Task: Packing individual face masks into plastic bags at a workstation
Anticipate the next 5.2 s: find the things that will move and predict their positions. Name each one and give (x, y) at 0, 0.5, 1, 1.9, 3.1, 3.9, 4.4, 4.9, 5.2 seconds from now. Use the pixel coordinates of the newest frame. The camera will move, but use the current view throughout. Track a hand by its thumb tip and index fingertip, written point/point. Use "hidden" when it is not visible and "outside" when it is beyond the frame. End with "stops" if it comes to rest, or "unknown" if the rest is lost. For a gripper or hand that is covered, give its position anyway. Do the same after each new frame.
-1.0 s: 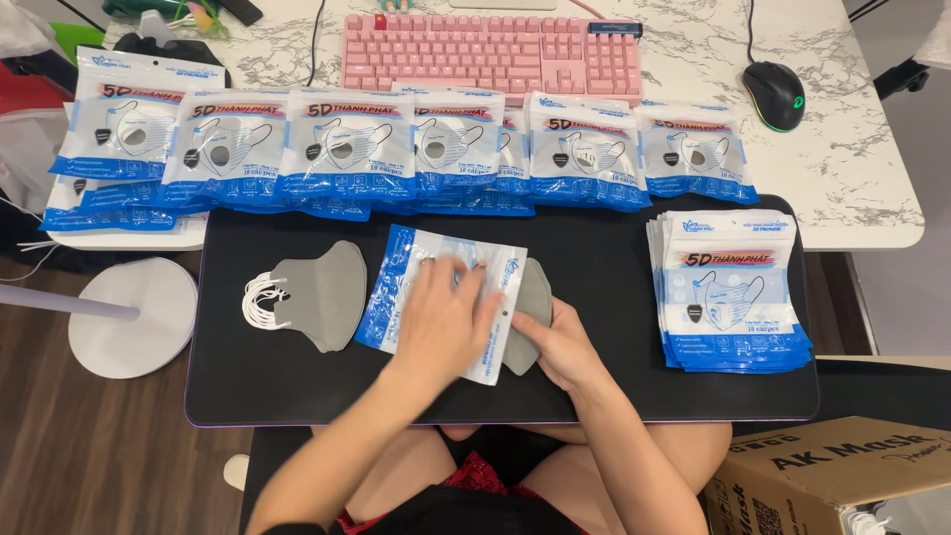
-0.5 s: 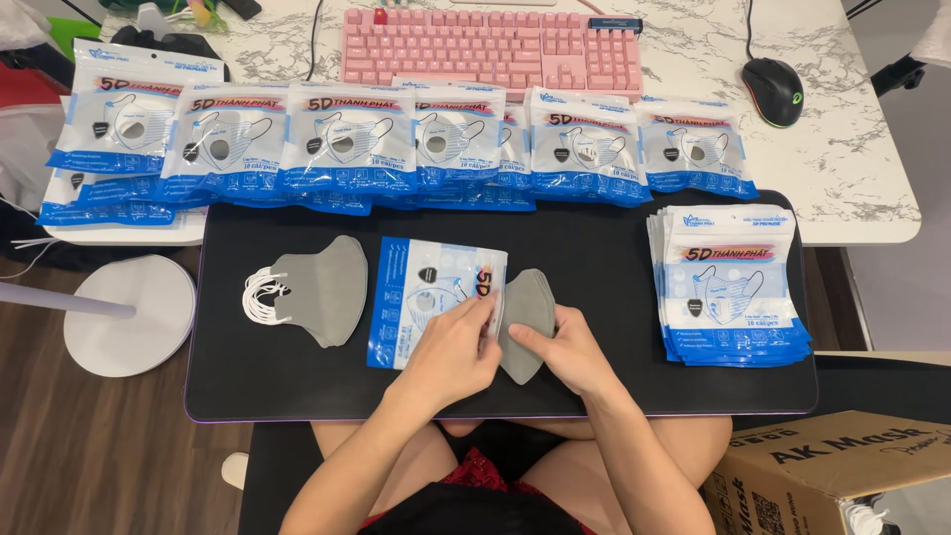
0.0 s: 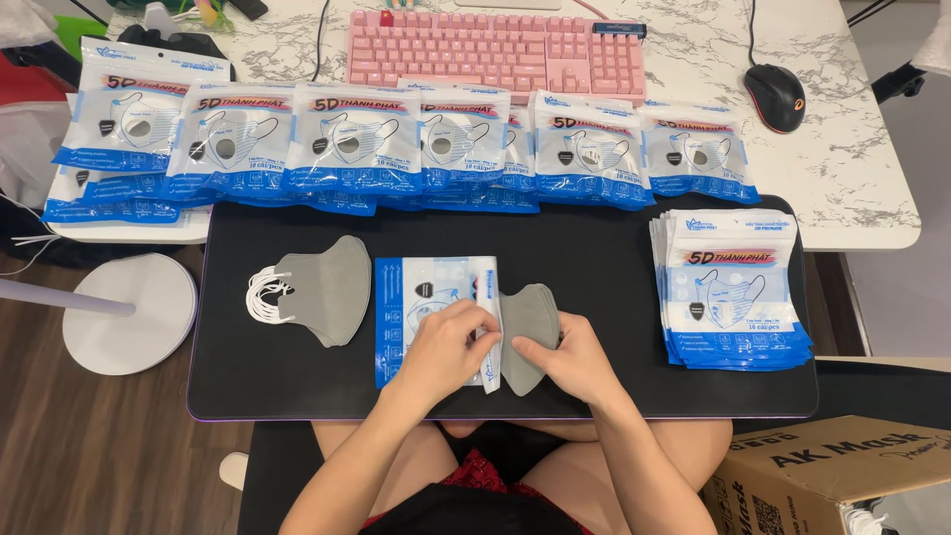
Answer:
blue and white plastic mask bag: (435, 322) (463, 285) (468, 283) (506, 303) (522, 334) (510, 339) (512, 344) (513, 348) (515, 352)
bunch of gray face masks: (525, 336) (512, 364) (531, 348) (537, 345) hidden hidden hidden hidden hidden
left hand: (492, 334)/(496, 330) (496, 341)/(498, 327) (496, 347)/(533, 312) (519, 385)/(530, 333) (460, 350)/(483, 343) (455, 312)/(455, 316) (464, 328)/(471, 340) (457, 334)/(479, 345) (468, 340)/(492, 349)
right hand: (518, 341)/(518, 340) (534, 363)/(532, 350) (510, 348)/(525, 342) (520, 333)/(534, 335) (547, 368)/(557, 343) (569, 322)/(581, 302) (560, 321)/(562, 326) (556, 321)/(550, 331) (549, 321)/(537, 336)

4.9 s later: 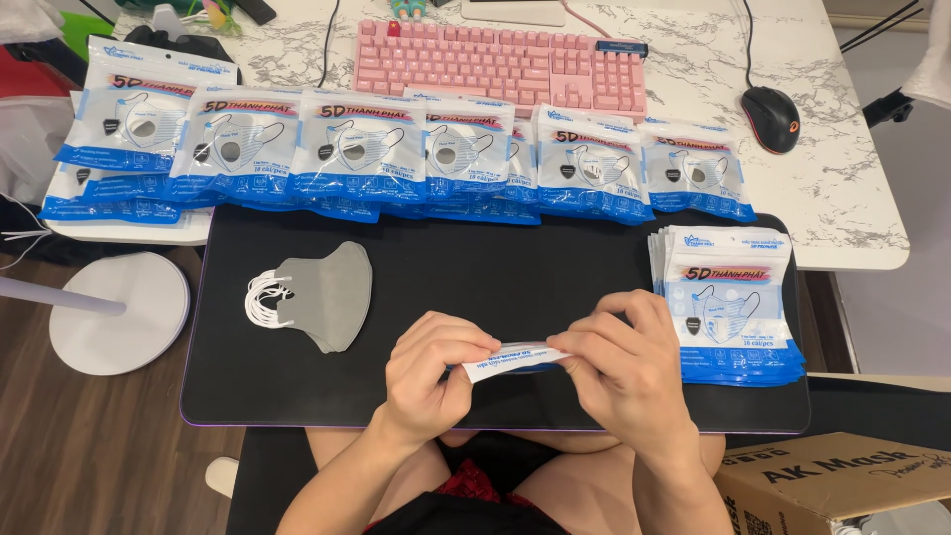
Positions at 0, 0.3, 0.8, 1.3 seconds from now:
blue and white plastic mask bag: (517, 360) (519, 364) (528, 363) (549, 362)
left hand: (461, 344)/(484, 356) (473, 351)/(496, 360) (505, 367)/(506, 370) (491, 415)/(476, 320)
right hand: (560, 334)/(554, 344) (553, 334)/(542, 349) (535, 346)/(523, 365) (660, 337)/(646, 336)

